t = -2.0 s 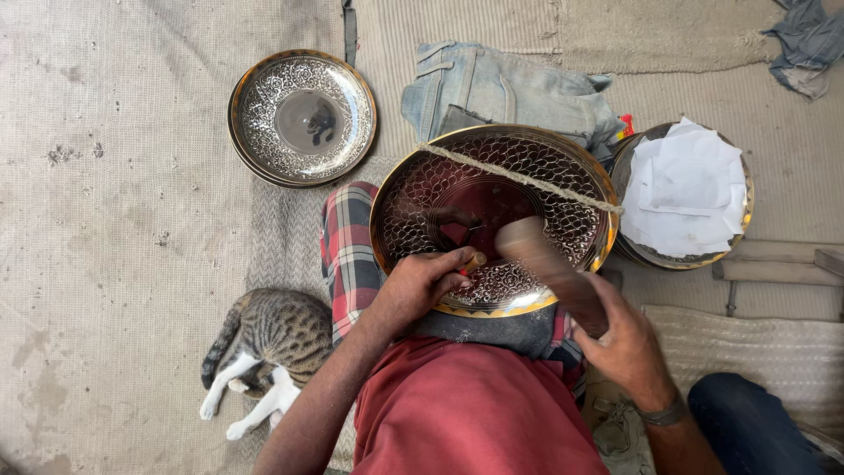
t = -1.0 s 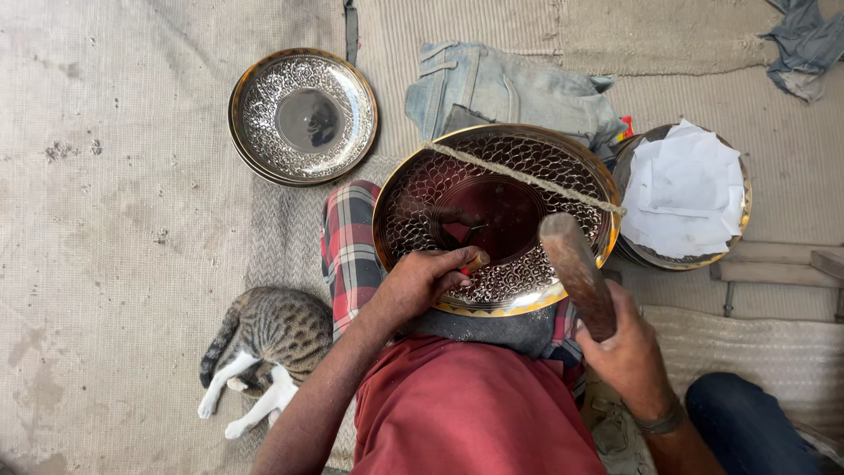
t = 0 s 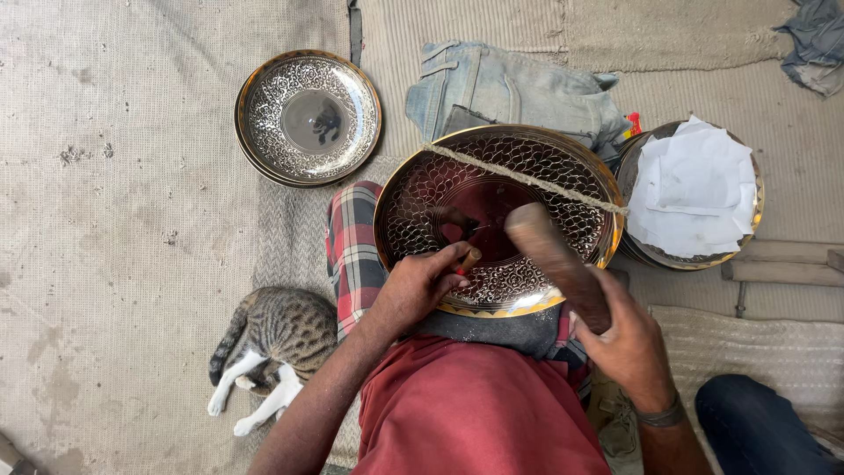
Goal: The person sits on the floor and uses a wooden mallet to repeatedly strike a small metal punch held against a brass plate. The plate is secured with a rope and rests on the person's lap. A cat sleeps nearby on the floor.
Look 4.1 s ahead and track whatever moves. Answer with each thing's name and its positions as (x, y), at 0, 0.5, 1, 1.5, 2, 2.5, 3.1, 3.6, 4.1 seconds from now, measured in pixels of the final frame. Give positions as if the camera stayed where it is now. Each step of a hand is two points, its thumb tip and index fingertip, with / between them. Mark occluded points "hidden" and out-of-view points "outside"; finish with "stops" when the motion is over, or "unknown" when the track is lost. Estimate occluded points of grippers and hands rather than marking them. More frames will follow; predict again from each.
wooden mallet: (564, 270) (568, 268) (547, 289) (625, 260) (569, 275) (558, 283) (545, 289) (637, 300) (607, 308)
large engraved brass plate: (498, 219) (498, 219) (498, 219) (498, 219) (498, 219) (498, 219) (498, 219) (498, 219) (444, 247)
left hand: (468, 282)/(470, 246) (466, 283)/(465, 246) (466, 284)/(467, 245) (464, 282)/(468, 247) (464, 287)/(469, 247) (463, 288)/(471, 248) (461, 286)/(468, 249) (401, 261)/(396, 237) (352, 282)/(342, 261)
right hand: (572, 321)/(589, 270) (577, 329)/(589, 269) (579, 333)/(586, 274) (572, 320)/(589, 273) (570, 327)/(588, 276) (563, 343)/(579, 280) (571, 341)/(584, 287) (591, 322)/(627, 293) (583, 326)/(615, 303)

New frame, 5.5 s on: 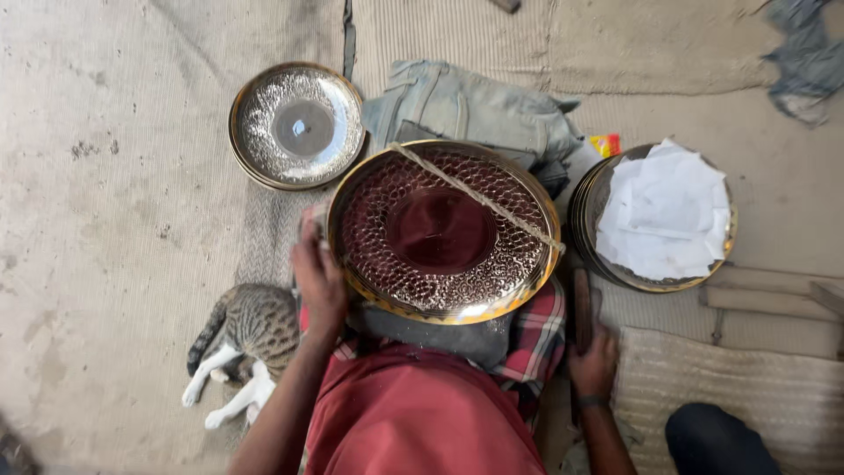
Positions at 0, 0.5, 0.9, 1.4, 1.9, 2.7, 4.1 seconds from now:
wooden mallet: (582, 323) (564, 381) (564, 381) (589, 339) (536, 300) (489, 292) (496, 292)
small metal punch: hidden (363, 116) (403, 179) (446, 245) (449, 245) (452, 250) hidden
left hand: (324, 238)/(320, 221) (366, 132)/(369, 105) (349, 220)/(348, 196) (454, 265)/(446, 236) (453, 263)/(450, 237) (456, 270)/(453, 244) (459, 277)/(458, 253)
right hand: (568, 319)/(602, 299) (554, 233)/(567, 234) (585, 308)/(614, 284) (589, 347)/(608, 334) (566, 309)/(601, 256) (599, 313)/(589, 248) (579, 307)/(579, 250)

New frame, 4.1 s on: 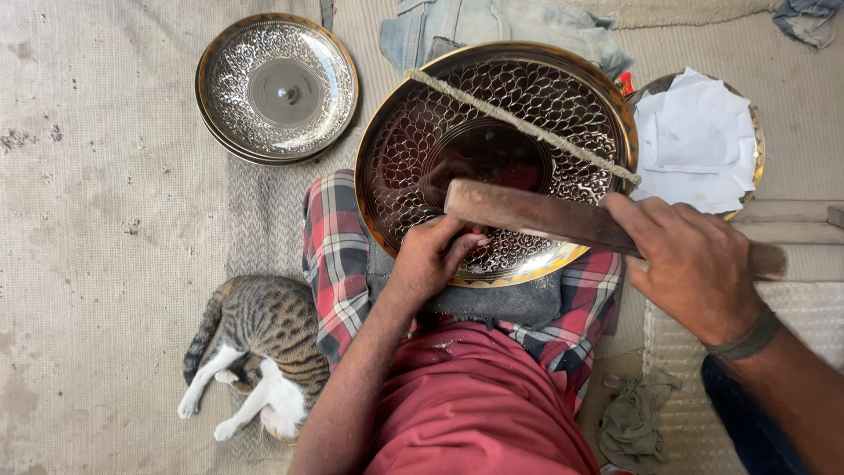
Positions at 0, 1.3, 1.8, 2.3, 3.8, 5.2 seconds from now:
wooden mallet: (593, 226) (573, 232) (670, 235) (645, 209) (628, 237) (587, 249)
small metal punch: hidden (474, 219) (491, 226) (494, 226) (495, 226) (486, 227)
left hand: (483, 241)/(479, 215) (477, 235)/(478, 208) (490, 250)/(494, 208) (489, 249)/(494, 209) (490, 250)/(502, 211) (487, 246)/(496, 207)
right hand: (616, 257)/(614, 195) (614, 286)/(624, 223) (609, 280)/(644, 231) (618, 276)/(635, 227) (628, 294)/(648, 238) (627, 298)/(642, 235)

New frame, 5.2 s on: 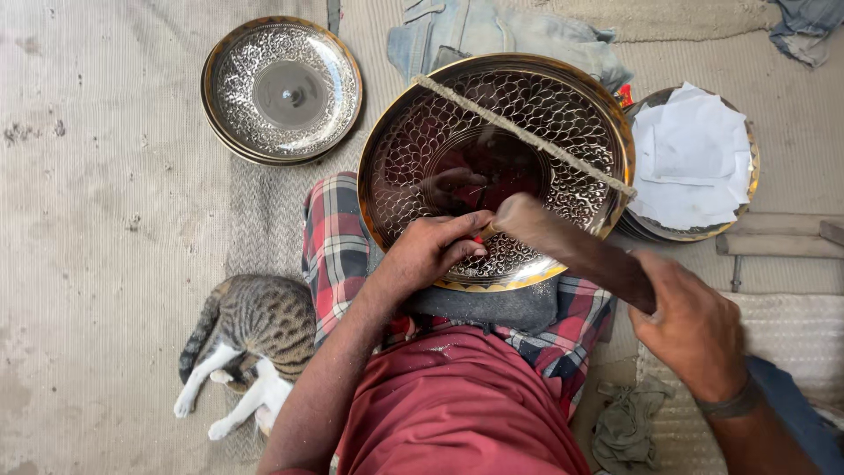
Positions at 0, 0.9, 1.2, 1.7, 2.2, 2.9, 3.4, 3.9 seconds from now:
wooden mallet: (584, 257) (572, 266) (619, 248) (586, 257) (631, 259) (596, 250) (683, 154) (631, 182)
small metal punch: (485, 232) (499, 245) (506, 242) (509, 242) (508, 243) (478, 228) stops
left hand: (485, 252)/(495, 213) (496, 262)/(513, 223) (497, 262)/(517, 223) (499, 260)/(517, 228) (498, 262)/(520, 228) (485, 250)/(481, 215) stops
right hand: (623, 306)/(638, 245) (601, 312)/(621, 272) (592, 311)/(614, 261) (592, 310)/(616, 267) (596, 315)/(623, 275) (628, 285)/(644, 233) (628, 240)/(636, 181) (632, 253)/(633, 187)

